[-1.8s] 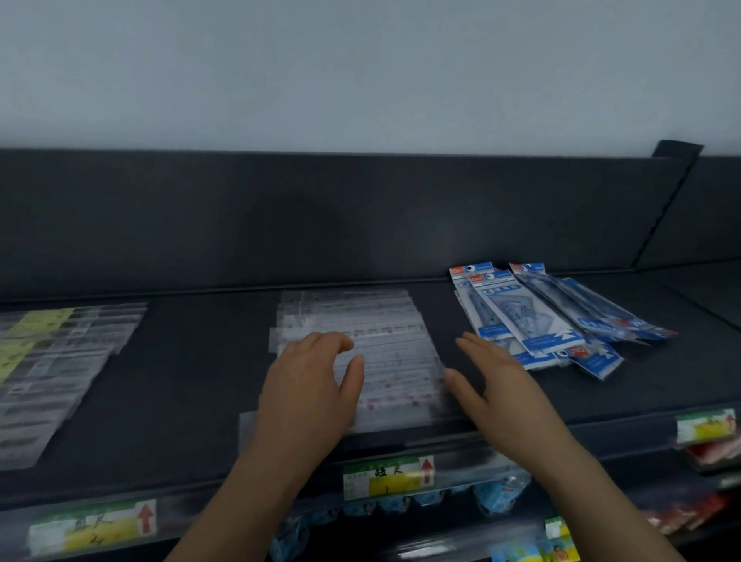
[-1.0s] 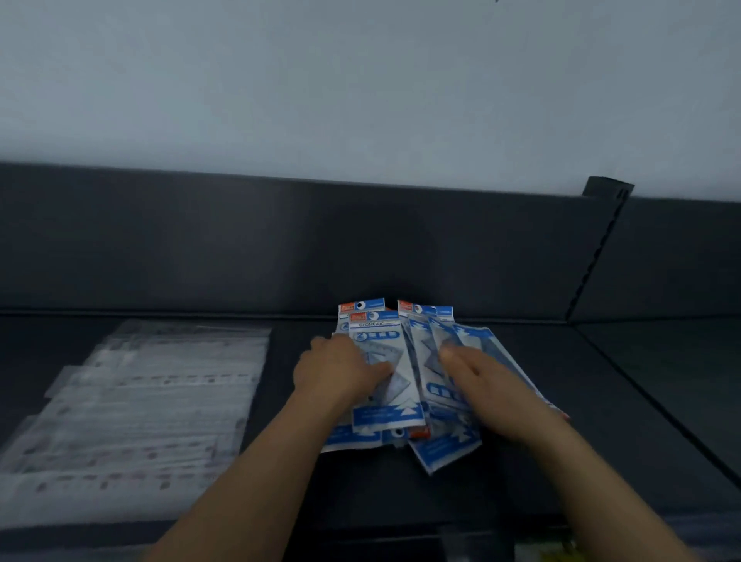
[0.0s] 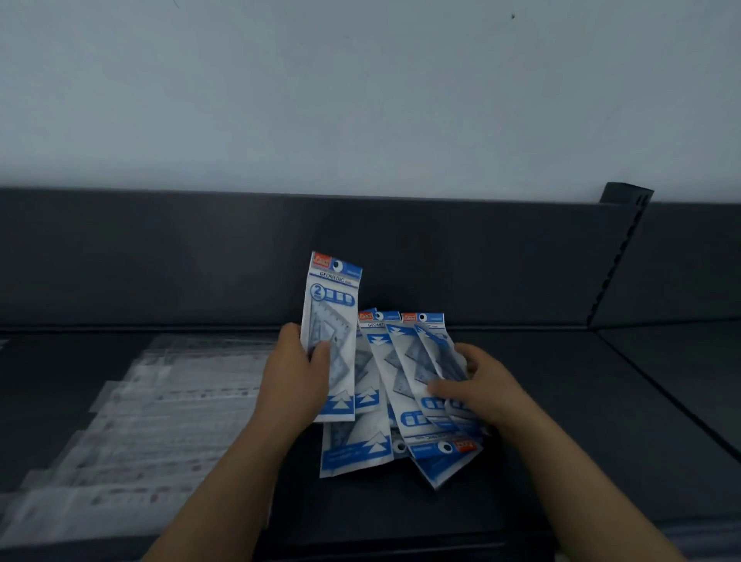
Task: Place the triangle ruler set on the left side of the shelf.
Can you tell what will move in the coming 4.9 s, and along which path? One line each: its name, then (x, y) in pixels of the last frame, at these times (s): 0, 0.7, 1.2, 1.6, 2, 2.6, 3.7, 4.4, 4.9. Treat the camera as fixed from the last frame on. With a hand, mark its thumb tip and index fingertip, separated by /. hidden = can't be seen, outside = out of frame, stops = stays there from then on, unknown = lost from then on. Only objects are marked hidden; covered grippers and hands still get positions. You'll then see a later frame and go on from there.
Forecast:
stack of blue-and-white triangle ruler packs: (331, 338) (372, 383) (380, 382) (347, 378) (340, 372) (365, 389) (369, 410) (306, 375) (317, 390)
left hand: (323, 335)/(318, 338) (385, 362)/(387, 363) (370, 378)/(376, 363) (331, 383)/(339, 367) (328, 379)/(338, 363) (359, 383)/(365, 372) (374, 393)/(374, 391) (301, 371)/(306, 364) (327, 376)/(330, 368)
right hand: (428, 388)/(445, 350) (433, 373)/(413, 356) (443, 348)/(432, 330) (418, 391)/(442, 375) (473, 360)/(463, 352) (414, 339)/(437, 308) (421, 356)/(431, 319) (400, 378)/(434, 358) (386, 368)/(388, 371)

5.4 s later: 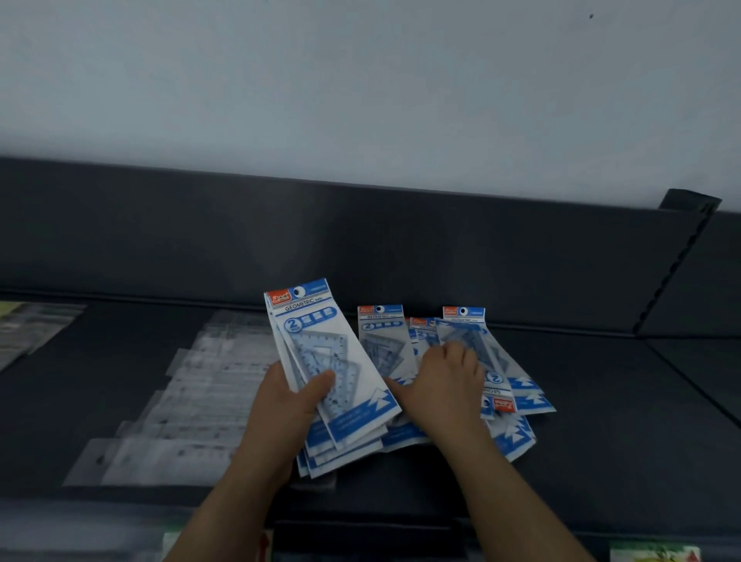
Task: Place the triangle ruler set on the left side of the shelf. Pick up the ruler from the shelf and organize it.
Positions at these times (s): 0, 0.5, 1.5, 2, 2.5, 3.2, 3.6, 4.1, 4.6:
stack of blue-and-white triangle ruler packs: (329, 371) (329, 372) (305, 399) (339, 404) (377, 383) (432, 373) (436, 367) (372, 357) (392, 361)
left hand: (330, 371)/(320, 361) (329, 372)/(321, 358) (309, 394)/(295, 382) (360, 396)/(351, 379) (380, 370)/(377, 360) (459, 366)/(448, 355) (443, 356)/(430, 340) (379, 344)/(375, 338) (396, 341)/(398, 338)
right hand: (380, 372)/(428, 354) (436, 337)/(437, 351) (412, 419)/(436, 448) (391, 429)/(413, 447) (472, 374)/(492, 382) (503, 331)/(505, 338) (468, 337)/(466, 324) (435, 366)/(462, 355) (466, 324)/(473, 302)

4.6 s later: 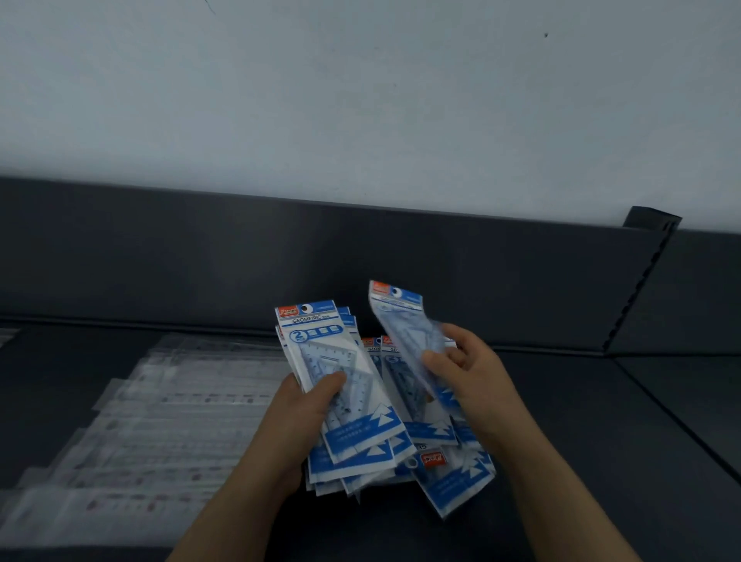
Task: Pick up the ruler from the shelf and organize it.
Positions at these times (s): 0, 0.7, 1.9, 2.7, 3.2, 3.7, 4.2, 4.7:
stack of blue-and-white triangle ruler packs: (342, 392) (321, 393) (387, 459) (426, 493) (587, 375) (556, 364) (553, 382) (564, 403)
left hand: (345, 371)/(349, 366) (326, 372)/(327, 366) (345, 421)/(272, 326) (383, 510)/(366, 461) (544, 379)/(519, 346) (531, 372)/(501, 318) (548, 373)/(515, 344) (548, 375)/(528, 347)
right hand: (422, 351)/(431, 326) (393, 391)/(423, 388) (432, 490)/(400, 413) (469, 538)/(479, 459) (610, 405)/(608, 348) (573, 381)/(560, 345) (549, 367)/(538, 343) (556, 373)/(543, 344)

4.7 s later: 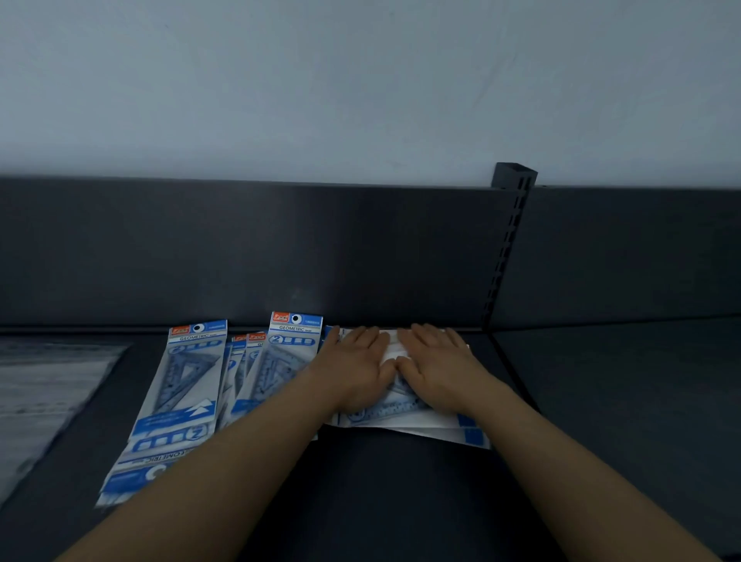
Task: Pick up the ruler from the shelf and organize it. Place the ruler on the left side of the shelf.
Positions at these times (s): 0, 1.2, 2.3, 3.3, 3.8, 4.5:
stack of blue-and-white triangle ruler packs: (401, 388) (409, 414) (390, 416) (359, 420) stops
stack of blue-and-white triangle ruler packs: (220, 394) (220, 394) (220, 394) (96, 342) (124, 369) (55, 399)
left hand: (392, 358)/(386, 327) (411, 462)/(389, 381) (211, 377)/(166, 367) (103, 390)/(107, 350) (132, 366)/(142, 346) (46, 400)/(50, 379)
right hand: (401, 355)/(402, 323) (433, 446)/(485, 367) (349, 416)/(386, 346) (227, 399)/(265, 357) (192, 357)/(210, 335) (159, 415)/(198, 398)

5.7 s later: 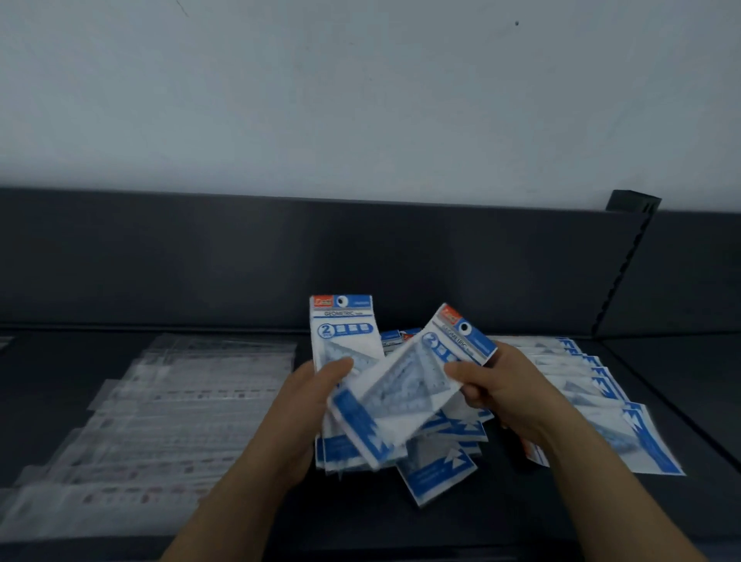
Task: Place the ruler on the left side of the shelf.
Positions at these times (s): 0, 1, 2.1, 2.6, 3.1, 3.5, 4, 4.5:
stack of blue-and-white triangle ruler packs: (351, 377) (310, 375) (339, 387) (332, 388) (334, 380) (343, 372) (336, 373) (318, 375)
left hand: (354, 363)/(360, 360) (306, 368)/(308, 365) (350, 373)/(352, 365) (326, 388)/(323, 378) (327, 383)/(327, 366) (339, 373)/(329, 358) (329, 373)/(322, 360) (325, 382)/(302, 366)
right hand: (445, 367)/(445, 365) (381, 388)/(422, 388) (391, 376)/(381, 395) (435, 392)/(448, 382) (439, 361)/(430, 347) (425, 369)/(434, 360) (443, 352)/(447, 346) (398, 406)/(427, 388)

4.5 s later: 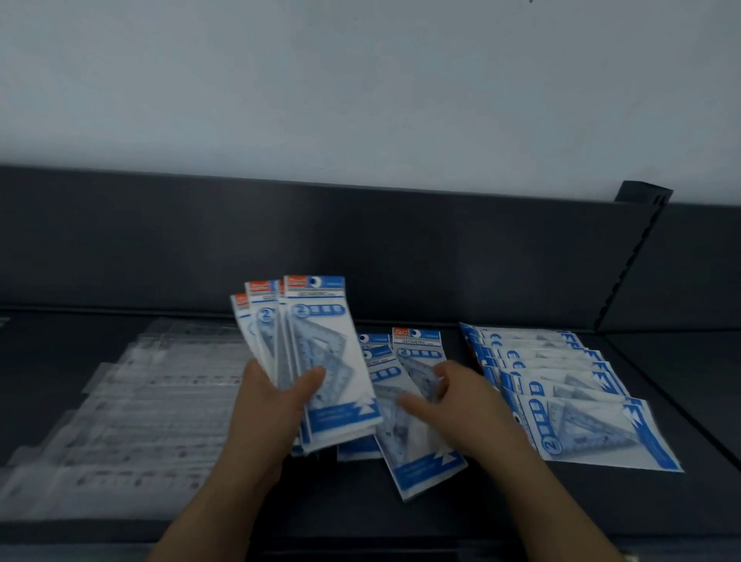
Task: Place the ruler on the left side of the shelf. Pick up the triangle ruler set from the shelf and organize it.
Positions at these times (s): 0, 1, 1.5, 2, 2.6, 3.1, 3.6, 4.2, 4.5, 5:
stack of blue-and-white triangle ruler packs: (315, 363) (319, 389) (308, 384) (277, 370) (256, 382) (296, 381) (314, 383) (374, 373) (381, 413) (396, 425)
left hand: (321, 371)/(298, 354) (326, 394)/(306, 374) (314, 384)/(297, 368) (282, 375)/(260, 355) (261, 386)/(237, 366) (306, 389)/(281, 363) (327, 386)/(299, 359) (373, 377)/(351, 338) (362, 425)/(317, 322) (366, 423)/(344, 375)
right hand: (395, 396)/(425, 379) (404, 386)/(429, 381) (429, 349)/(430, 345) (355, 396)/(395, 375) (380, 355)/(386, 338) (390, 406)/(432, 377) (401, 353)/(391, 359) (386, 384)/(390, 351) (397, 440)/(393, 384) (423, 456)/(434, 423)

